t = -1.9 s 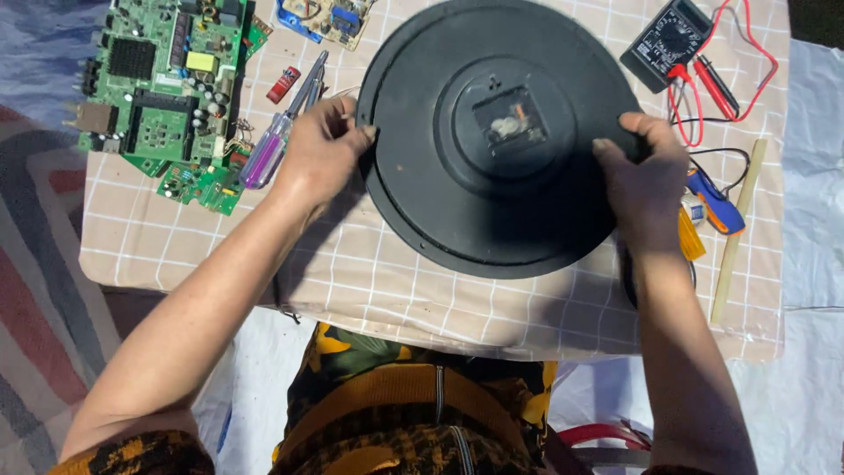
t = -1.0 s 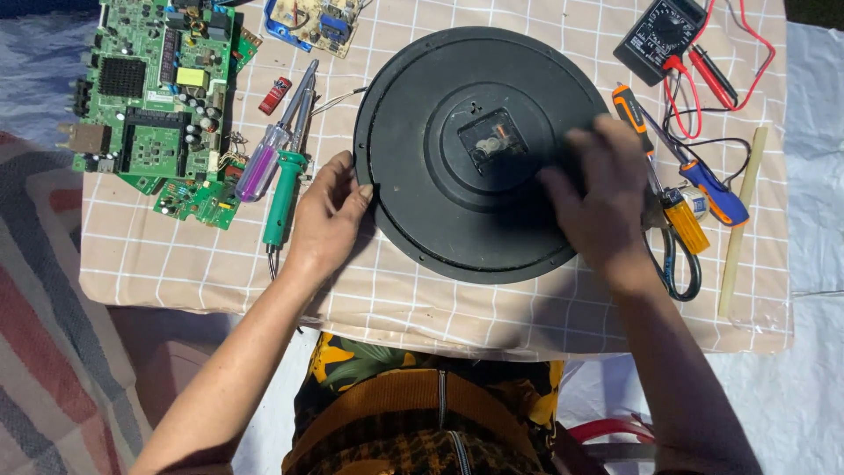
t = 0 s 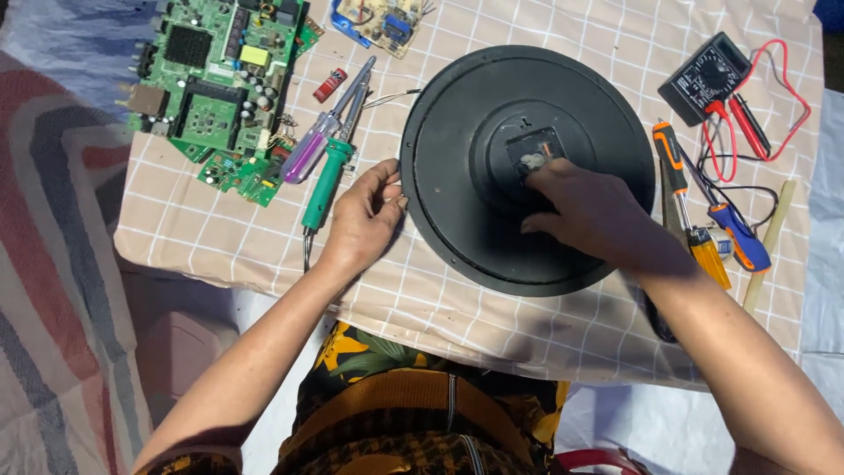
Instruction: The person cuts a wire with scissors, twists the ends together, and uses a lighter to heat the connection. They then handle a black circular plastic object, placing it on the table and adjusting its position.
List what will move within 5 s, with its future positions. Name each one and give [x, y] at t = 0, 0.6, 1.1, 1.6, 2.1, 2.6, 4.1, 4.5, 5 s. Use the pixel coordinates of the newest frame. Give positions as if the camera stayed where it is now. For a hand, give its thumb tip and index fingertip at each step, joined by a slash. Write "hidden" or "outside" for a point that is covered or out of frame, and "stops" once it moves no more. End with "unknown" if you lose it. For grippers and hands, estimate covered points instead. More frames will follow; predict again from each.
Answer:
round black plastic clock back: [527, 166] [533, 168] [538, 166] [541, 166] [553, 166] [583, 139] [537, 161] stops
left hand: [406, 199]/[397, 164] [407, 201]/[398, 166] [409, 198]/[400, 163] [413, 200]/[402, 166] [415, 199]/[403, 164] [417, 147]/[409, 131] [420, 154]/[420, 135] [415, 152]/[403, 122] [423, 142]/[416, 119]
right hand: [523, 223]/[526, 175] [535, 227]/[530, 175] [639, 157]/[656, 136] [647, 186]/[654, 186] [681, 183]/[661, 177] [728, 159]/[703, 160] [639, 206]/[643, 218] [626, 210]/[639, 210] [636, 210]/[644, 220]

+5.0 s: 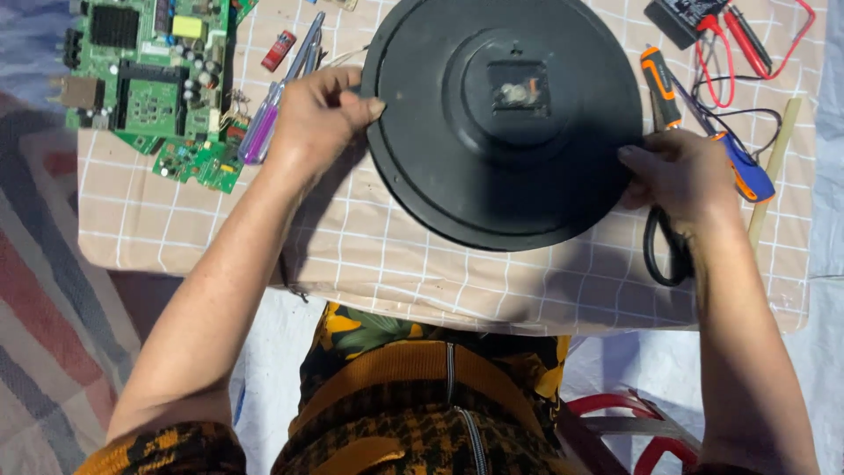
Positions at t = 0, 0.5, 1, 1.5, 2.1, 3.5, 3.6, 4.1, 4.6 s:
round black plastic clock back: [508, 103] [505, 108] [505, 114] [505, 108] [520, 94] [501, 106] [498, 107] [501, 122] [496, 122]
left hand: [380, 103]/[369, 78] [376, 113]/[366, 91] [376, 118]/[359, 110] [383, 104]/[375, 107] [423, 87]/[396, 80] [398, 124]/[349, 67] [421, 175]/[396, 102] [463, 244]/[464, 229] [455, 238]/[442, 238]
right hand: [622, 152]/[632, 162] [620, 148]/[637, 160] [620, 153]/[640, 167] [615, 150]/[628, 157] [619, 155]/[622, 147] [585, 190]/[601, 219] [573, 211]/[603, 191] [530, 247]/[521, 211] [520, 245]/[515, 218]

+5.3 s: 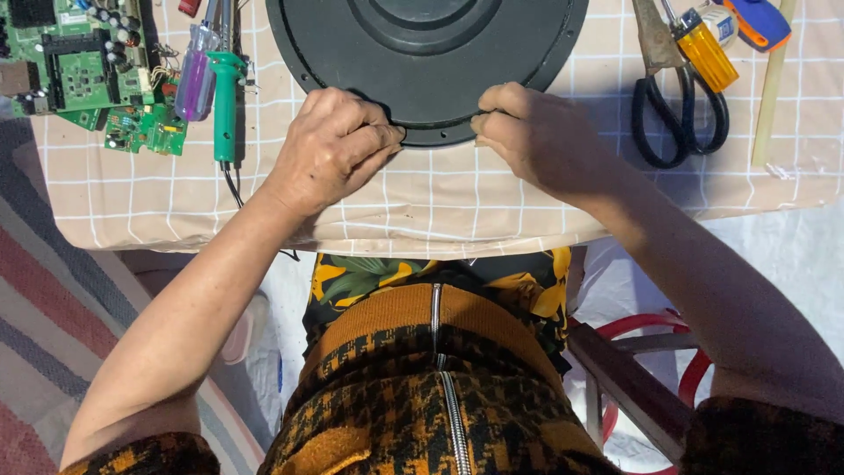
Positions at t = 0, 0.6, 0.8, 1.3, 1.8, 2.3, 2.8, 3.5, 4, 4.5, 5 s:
round black plastic clock back: [426, 21] outside outside outside outside outside outside outside outside outside outside
left hand: [398, 136]/[396, 131] [416, 102]/[411, 81] outside outside outside outside outside outside outside outside outside
right hand: [483, 132]/[478, 119] [496, 122]/[494, 105] [552, 95]/[559, 71] [565, 9]/[571, 2] [562, 19]/[569, 32] [553, 24]/[567, 37] [559, 38]/[566, 43] [559, 41]/[576, 37] [556, 48]/[576, 28] [550, 48]/[571, 17] [553, 48]/[572, 21]

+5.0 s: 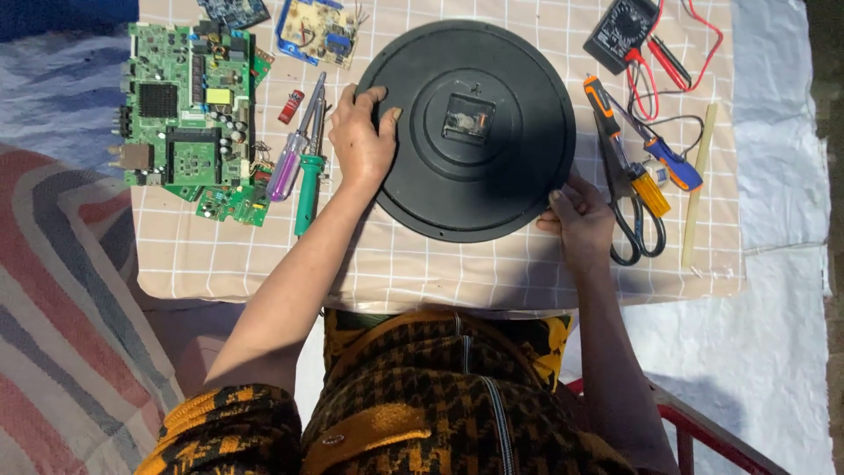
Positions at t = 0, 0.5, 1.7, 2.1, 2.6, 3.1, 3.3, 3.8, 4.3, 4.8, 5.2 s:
left hand: [393, 113]/[382, 95] [392, 111]/[367, 83] [392, 113]/[382, 96] [393, 114]/[383, 96] [392, 114]/[382, 97] [393, 114]/[383, 96] [393, 114]/[384, 98] [392, 114]/[382, 97] [394, 110]/[376, 90] [393, 111]/[365, 86] [377, 109]/[350, 92]
right hand: [555, 194]/[565, 174] [554, 196]/[563, 176] [553, 195]/[562, 179] [553, 195]/[563, 179] [552, 195]/[562, 179] [555, 197]/[566, 179] [555, 198]/[565, 180] [554, 198]/[561, 183] [558, 198]/[558, 186] [552, 194]/[565, 181] [564, 154]/[571, 152]

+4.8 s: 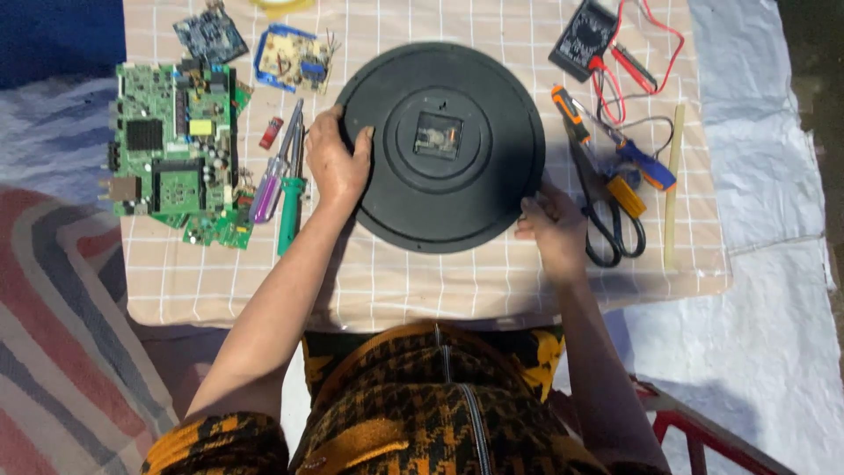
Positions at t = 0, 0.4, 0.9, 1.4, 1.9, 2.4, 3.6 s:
left hand: [369, 131]/[340, 110] [354, 130]/[328, 116] [350, 126]/[329, 107] [386, 321]/[383, 309] [389, 305]/[382, 305] [352, 243]/[352, 246] [350, 152]/[342, 142]
right hand: [525, 199]/[538, 187] [536, 161]/[544, 159] [542, 163]/[550, 147] [525, 345]/[524, 341] [541, 388]/[543, 379] [562, 272]/[563, 264] [544, 137]/[554, 131]

